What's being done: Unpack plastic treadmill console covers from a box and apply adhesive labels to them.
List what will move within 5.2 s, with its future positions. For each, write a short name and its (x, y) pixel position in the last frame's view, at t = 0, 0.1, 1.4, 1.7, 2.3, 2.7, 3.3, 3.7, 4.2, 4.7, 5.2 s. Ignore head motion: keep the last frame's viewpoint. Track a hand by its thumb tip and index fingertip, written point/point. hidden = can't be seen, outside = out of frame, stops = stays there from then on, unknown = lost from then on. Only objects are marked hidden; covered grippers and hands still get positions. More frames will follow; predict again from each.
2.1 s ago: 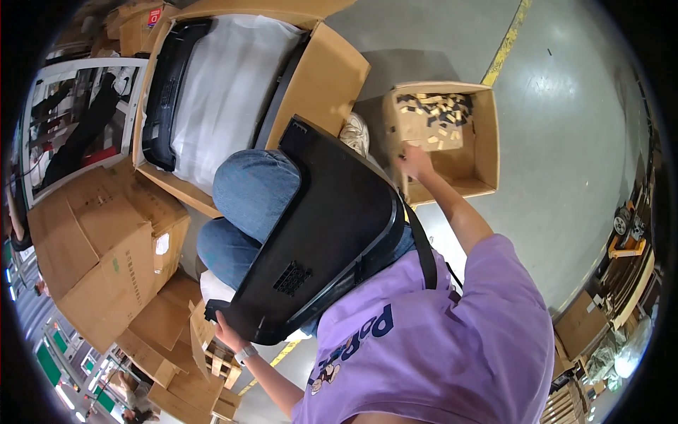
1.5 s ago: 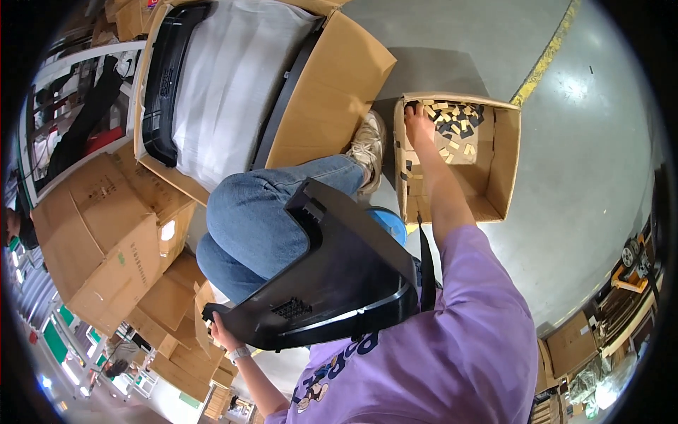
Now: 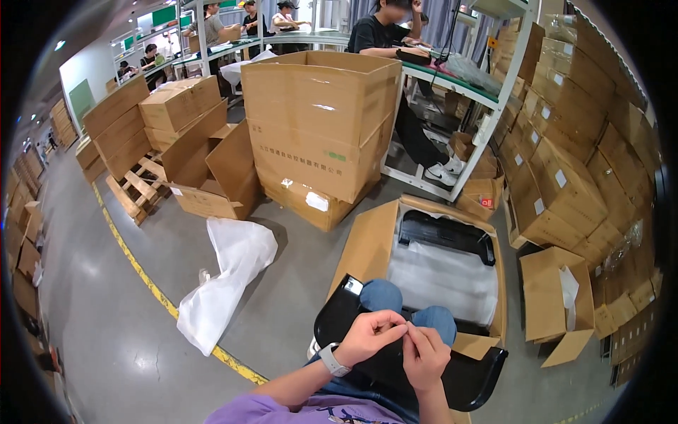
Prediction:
small black adhesive label: (408, 324) (409, 321) (416, 314) (416, 313) (411, 305) (421, 311) (414, 314) (430, 326) (434, 323) (422, 338) (420, 344)
left hand: (404, 328)/(404, 328) (405, 326)/(406, 325) (416, 319)/(414, 321) (415, 318)/(414, 320) (411, 315)/(413, 315) (413, 319)/(416, 317) (406, 320)/(407, 321) (394, 328)/(391, 332) (403, 328)/(399, 329) (417, 337)/(413, 341) (416, 342)/(412, 343)
right hand: (409, 334)/(411, 326) (408, 332)/(412, 322) (419, 325)/(420, 313) (419, 323)/(420, 312) (415, 319)/(415, 311) (421, 323)/(422, 311) (411, 327)/(415, 315) (435, 330)/(431, 330) (435, 332)/(440, 330) (421, 348)/(426, 346) (425, 352)/(430, 346)

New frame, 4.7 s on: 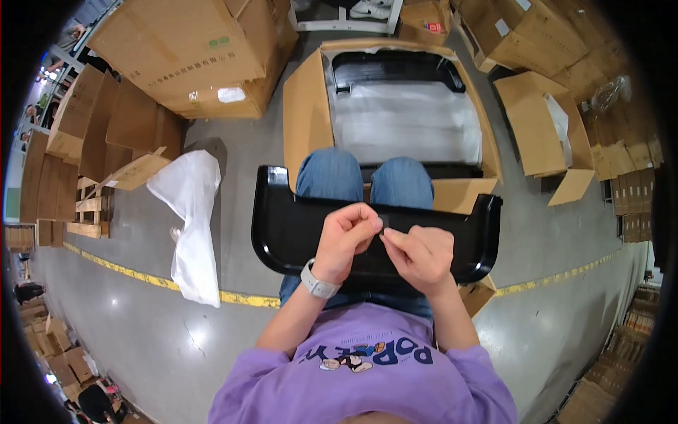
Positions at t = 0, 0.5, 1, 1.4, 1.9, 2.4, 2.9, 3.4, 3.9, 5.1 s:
black plastic console cover: (376, 246) (376, 246) (376, 246) (376, 246) (376, 246) (376, 246) (379, 237) (349, 133) outside outside
small black adhesive label: (383, 224) (383, 234) (425, 234) (411, 242) (411, 240) (410, 244) (407, 244) hidden hidden hidden
left hand: (379, 219)/(376, 226) (380, 229)/(374, 232) (348, 221)/(336, 233) (343, 223)/(334, 232) (346, 221)/(336, 229) (348, 227)/(338, 234) (353, 281)/(345, 273) (298, 206)/(266, 206) outside (346, 70)/(331, 73)
right hand: (390, 235)/(394, 233) (397, 239)/(402, 227) (432, 230)/(431, 231) (416, 240)/(417, 240) (415, 237)/(417, 238) (408, 239)/(426, 241) (424, 255)/(433, 253) (550, 229)/(528, 242) (449, 213)/(443, 225) (444, 190)/(441, 189)

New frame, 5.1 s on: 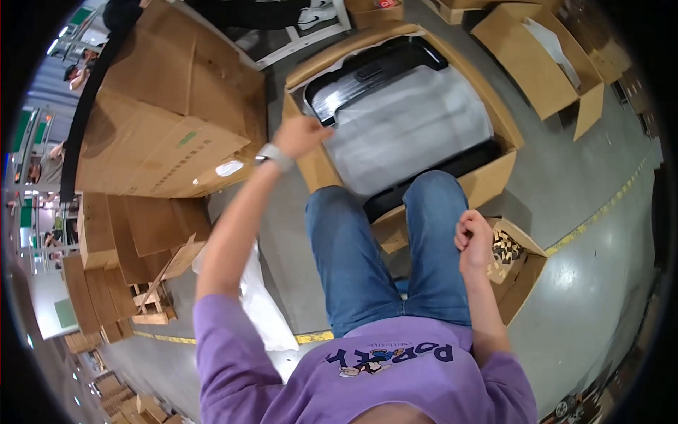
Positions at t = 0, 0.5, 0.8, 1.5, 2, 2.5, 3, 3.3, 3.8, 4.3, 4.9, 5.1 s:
black plastic console cover: (369, 74) (377, 76) (380, 80) (402, 138) (343, 310) (407, 285) (397, 318) (396, 312) stops
small black adhesive label: hidden hidden hidden hidden hidden hidden (485, 249) (440, 260) (438, 256) (423, 251) (414, 262) (413, 262)
left hand: (328, 128)/(316, 133) (349, 107)/(346, 109) (360, 119)/(352, 117) (390, 114)/(393, 129) (413, 295)/(422, 296) (414, 259)/(401, 254) (424, 253)/(426, 261) (444, 264)/(444, 267) (432, 255)/(435, 257) (418, 254)/(421, 251) (409, 266)/(409, 258) (408, 267)/(409, 259)
right hand: (468, 221)/(465, 222) (479, 235)/(476, 231) (474, 229)/(471, 224) (482, 233)/(476, 219) (469, 313)/(494, 292) (528, 232)/(524, 242) (479, 255)/(483, 234) (452, 266)/(448, 258) (445, 261)/(444, 260) (433, 258)/(431, 256) (420, 268)/(420, 261) (419, 269)/(418, 262)

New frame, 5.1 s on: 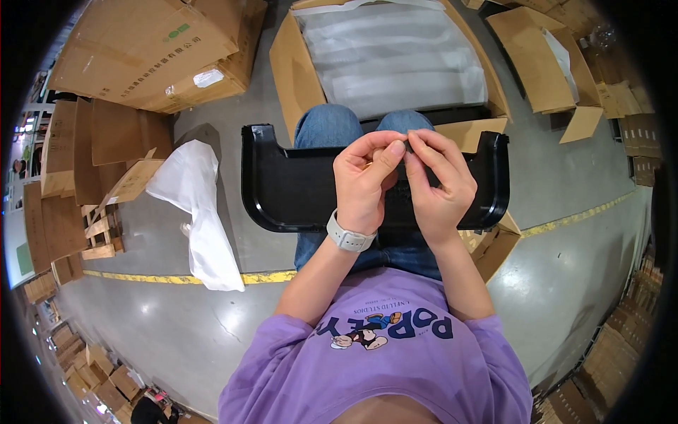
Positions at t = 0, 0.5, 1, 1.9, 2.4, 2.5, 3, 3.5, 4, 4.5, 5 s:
small black adhesive label: (407, 139) (406, 140) (409, 143) (412, 148) (403, 152) (399, 155) (400, 153) (425, 147) (421, 154) (412, 161) (401, 180)
tan label backing paper: hidden hidden hidden hidden hidden hidden (395, 144) (363, 157) (377, 176) hidden hidden
left hand: (400, 144)/(401, 139) (400, 145)/(401, 140) (406, 154)/(405, 144) (403, 157)/(406, 150) (398, 155)/(399, 152) (395, 155)/(397, 151) (393, 155)/(393, 150) (349, 145)/(353, 153) (384, 157)/(385, 163) (396, 154)/(396, 170) (388, 168)/(388, 172)
right hand: (412, 150)/(414, 135) (413, 150)/(414, 137) (415, 154)/(415, 140) (416, 155)/(416, 143) (412, 160)/(409, 147) (408, 161)/(406, 148) (400, 166)/(403, 146) (434, 155)/(432, 152) (431, 165)/(434, 161) (421, 171)/(427, 169) (417, 179)/(419, 176)

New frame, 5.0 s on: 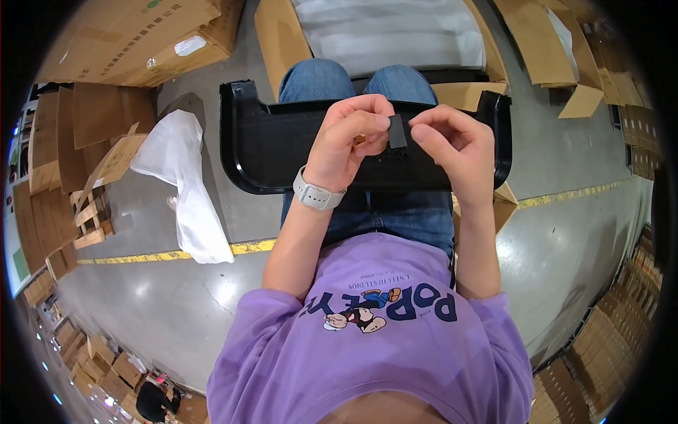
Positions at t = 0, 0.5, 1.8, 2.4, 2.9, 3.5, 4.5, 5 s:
black plastic console cover: (379, 154) (379, 154) (379, 154) (377, 143) (382, 140) hidden hidden hidden
black plastic console cover: (432, 76) (432, 76) (432, 76) (432, 76) (432, 76) (432, 76) (432, 76) (413, 79)
small black adhesive label: (397, 131) (406, 150) (403, 155) (406, 154) hidden hidden hidden hidden
left hand: (382, 117)/(382, 122) (396, 129)/(389, 141) (358, 122)/(349, 141) (344, 110)/(353, 128) (373, 195)/(355, 175) unknown
right hand: (415, 130)/(417, 128) (415, 139)/(416, 140) (407, 149)/(422, 149) (412, 169)/(428, 157) (448, 184)/(448, 175) (449, 139)/(454, 123) (415, 61)/(431, 37) (411, 78)/(415, 79)

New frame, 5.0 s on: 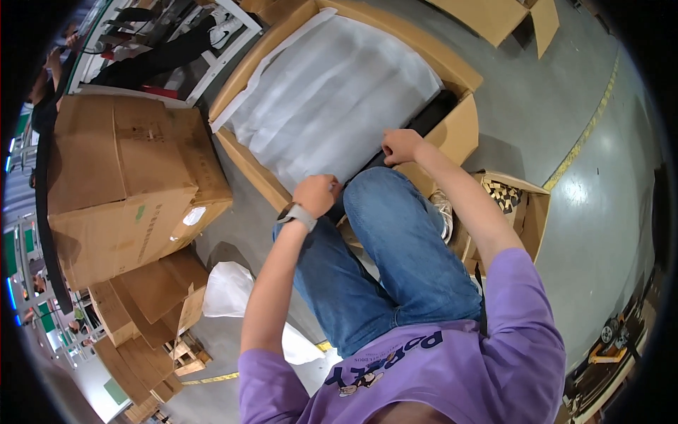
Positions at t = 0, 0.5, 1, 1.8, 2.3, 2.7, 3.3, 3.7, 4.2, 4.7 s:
black plastic console cover: (387, 156) (387, 151) (355, 179) (373, 259) (367, 290) (371, 282) stops
small black adhesive label: hidden hidden hidden hidden hidden hidden (479, 299) (386, 334) (379, 334) (371, 328)
left hand: (336, 184)/(334, 183) (284, 204)/(280, 205) (221, 261)/(247, 252) (254, 291)/(256, 291) (288, 271)/(285, 275) (304, 269)/(302, 271) (471, 319)/(468, 313) (383, 341)/(380, 337) (376, 341)/(372, 342) (378, 338)/(377, 335)
right hand: (386, 152)/(390, 149) (386, 157)/(388, 140) (376, 160)/(391, 121) (506, 200)/(505, 196) (473, 206)/(480, 208) (490, 212)/(490, 215) (492, 293)/(499, 298) (407, 339)/(396, 355) (422, 336)/(404, 339) (393, 334)/(379, 336)

